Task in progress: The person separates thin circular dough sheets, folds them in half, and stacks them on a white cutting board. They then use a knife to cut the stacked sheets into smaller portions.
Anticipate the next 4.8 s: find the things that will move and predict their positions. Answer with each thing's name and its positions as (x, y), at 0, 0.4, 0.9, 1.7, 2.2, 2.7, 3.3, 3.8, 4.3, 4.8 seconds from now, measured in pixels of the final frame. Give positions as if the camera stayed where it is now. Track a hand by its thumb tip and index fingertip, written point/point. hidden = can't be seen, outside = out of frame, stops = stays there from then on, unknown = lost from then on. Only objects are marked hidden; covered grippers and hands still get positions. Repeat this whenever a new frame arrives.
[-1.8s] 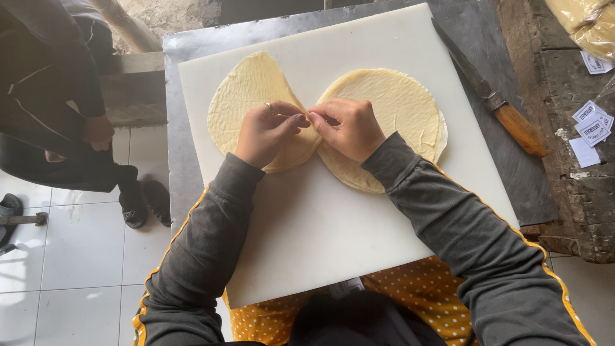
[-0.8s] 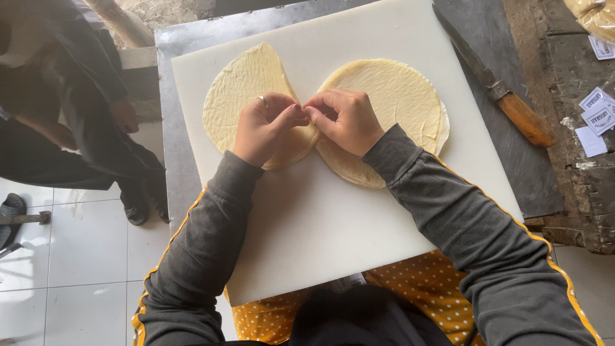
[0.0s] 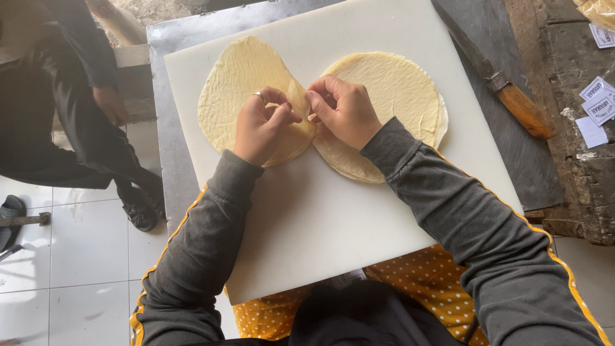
thin round dough sheet: (242, 88) (241, 89) (245, 90) (264, 109) (279, 125) (286, 136) (288, 150) (280, 126) (290, 138) (267, 89)
thin round dough sheet: hidden hidden hidden (311, 114) (319, 125) (327, 138) (328, 153) (328, 131) (336, 147) (359, 82)
left hand: (290, 105)/(289, 103) (293, 103)/(284, 104) (290, 107)/(287, 102) (289, 107)/(283, 102) (277, 105)/(277, 98) (281, 112)/(286, 101) (293, 115)/(289, 106) (272, 98)/(272, 83) (277, 99)/(287, 89) (232, 70)/(228, 57)
right hand: (310, 96)/(308, 96) (311, 99)/(314, 98) (313, 100)/(308, 92) (309, 103)/(319, 97) (318, 98)/(319, 91) (315, 103)/(311, 94) (306, 110)/(303, 102) (324, 93)/(317, 80) (326, 105)/(317, 94) (381, 44)/(378, 35)

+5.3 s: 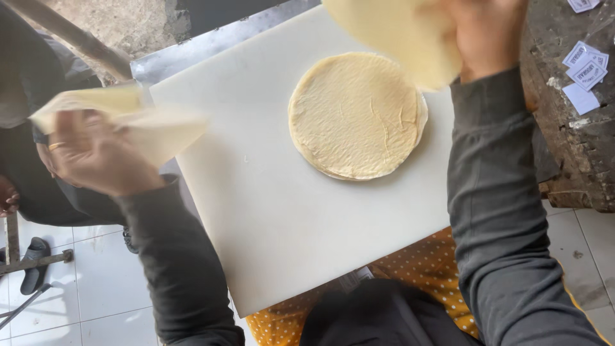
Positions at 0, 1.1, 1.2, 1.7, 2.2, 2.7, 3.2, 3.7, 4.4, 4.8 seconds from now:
thin round dough sheet: (135, 120) (358, 143) (382, 121) (425, 14) (364, 111) (347, 180) stops
thin round dough sheet: (399, 34) (286, 245) (286, 245) (286, 245) (286, 245) (286, 245) (272, 257) (296, 111) (321, 92) (318, 101)
left hand: (92, 115)/(72, 108) (299, 121)/(279, 65) (300, 122)/(282, 78) (306, 70)/(290, 44) (321, 167)/(329, 159) (298, 147)/(294, 140) (272, 209)/(269, 187) (241, 115)/(247, 117) (265, 113)/(278, 107) (281, 124)/(280, 124)
right hand: (413, 3)/outside (382, 127)/(377, 118) (392, 119)/(389, 111) (416, 41)/(426, 29) (408, 141)/(403, 137) (363, 134)/(356, 100) (333, 168)/(321, 113) (346, 76)/(345, 67) (363, 46)/(367, 41) (363, 47)/(368, 32)

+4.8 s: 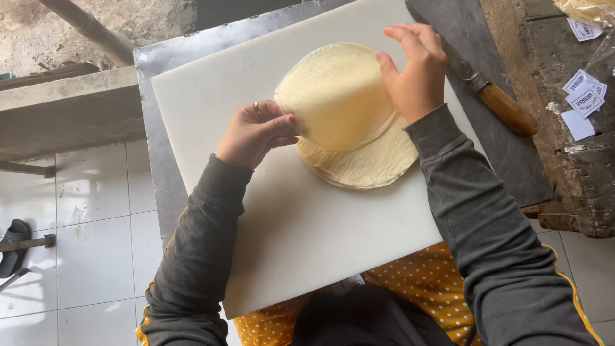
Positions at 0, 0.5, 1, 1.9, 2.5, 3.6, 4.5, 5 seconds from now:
thin round dough sheet: (338, 96) (337, 89) (335, 89) (351, 126) (350, 117) (352, 133) (384, 93) (453, 60)
thin round dough sheet: hidden hidden (319, 121) (309, 127) (309, 138) (305, 130) (291, 107) (252, 105)
left hand: (290, 119)/(288, 119) (306, 129)/(312, 127) (301, 119)/(296, 121) (315, 125)/(310, 116) (304, 120)/(298, 113) (323, 131)/(312, 122) (264, 89)/(263, 84) (211, 81)/(208, 77)
right hand: (379, 51)/(386, 37) (317, 131)/(323, 119) (338, 99)/(341, 97) (342, 123)/(337, 114) (355, 116)/(339, 107) (351, 127)/(340, 115) (409, 49)/(410, 41) (513, 36)/(510, 29)

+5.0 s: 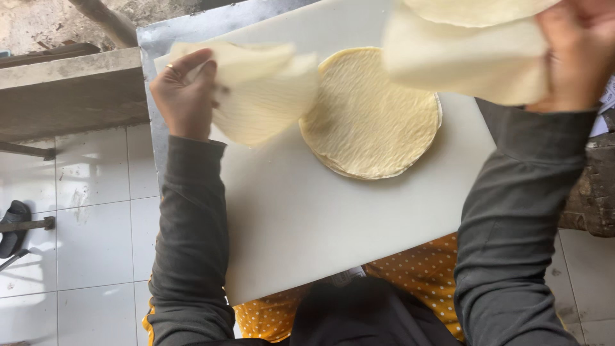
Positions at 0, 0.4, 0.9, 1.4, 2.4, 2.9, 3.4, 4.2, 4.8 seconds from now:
thin round dough sheet: (471, 48) (442, 146) (380, 122) (372, 107) (370, 118) stops
thin round dough sheet: (258, 91) (237, 97) stops
left hand: (216, 65)/(213, 60) (299, 123)/(270, 61) (348, 103)/(340, 57) (340, 152)/(351, 136) (306, 114)/(299, 113) (308, 109)/(300, 113) (304, 105)/(296, 107) (322, 77)/(315, 75) (319, 76)/(306, 61)
right hand: (535, 24)/(531, 17) (445, 145)/(443, 125) (433, 98)/(427, 53) (421, 131)/(414, 130) (417, 82)/(422, 73) (417, 80)/(425, 77) (417, 73)/(429, 74) (413, 79)/(422, 78) (408, 78)/(420, 64)

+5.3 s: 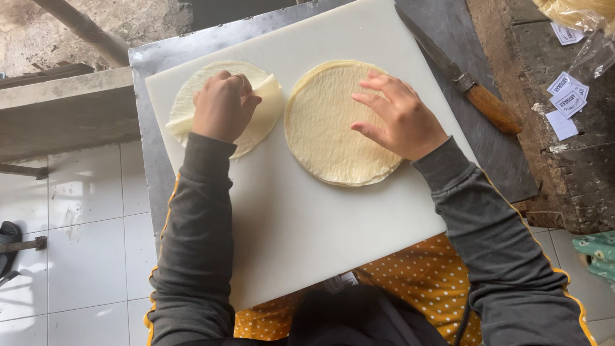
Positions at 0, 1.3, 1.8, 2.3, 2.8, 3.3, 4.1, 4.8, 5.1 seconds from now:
thin round dough sheet: (226, 108) (365, 131) (354, 122) stops
knife with wooden handle: (464, 83) (464, 83) (464, 83) (464, 83) (464, 83) (471, 92) (381, 142) (368, 141) (373, 142)
left hand: (261, 99)/(249, 94) (301, 117)/(289, 112) (297, 100)/(291, 71) (335, 135)/(319, 79) (346, 166)/(335, 96) (316, 119)/(294, 73) (288, 89)/(275, 67) (278, 78)/(272, 62) (263, 70)/(265, 60)
right hand: (350, 134)/(353, 99) (418, 98)/(427, 90) (395, 86)/(398, 64) (367, 96)/(375, 57) (384, 113)/(395, 72) (479, 122)/(494, 98) (385, 154)/(403, 155) (369, 162)/(392, 142) (371, 163)/(395, 138)

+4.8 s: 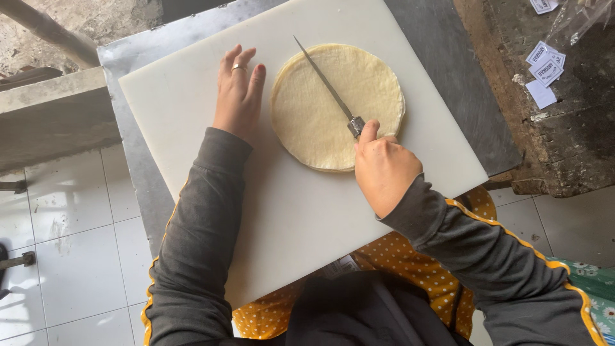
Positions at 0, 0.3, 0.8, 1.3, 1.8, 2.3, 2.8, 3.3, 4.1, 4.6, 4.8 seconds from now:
knife with wooden handle: (356, 126) (367, 122) (368, 106) (365, 111) (365, 119) (352, 113) (357, 118) (353, 127) (367, 143) (381, 151) (378, 149)
left hand: (259, 68)/(251, 52) (242, 60)/(243, 49) (247, 58)/(249, 49) (328, 106)/(313, 73) (333, 101)/(315, 66) (333, 96)/(313, 61) (331, 95)/(314, 60) (331, 95)/(313, 63) (336, 99)/(319, 65) (340, 106)/(322, 72) (339, 108)/(322, 74)
right hand: (358, 147)/(379, 126) (360, 148)/(382, 121) (366, 146)/(380, 113) (364, 146)/(379, 118) (374, 149)/(374, 104) (372, 135)/(371, 96) (373, 132)/(377, 103) (371, 142)/(372, 108) (378, 148)/(383, 120) (389, 160)/(392, 126) (390, 168)/(392, 129)

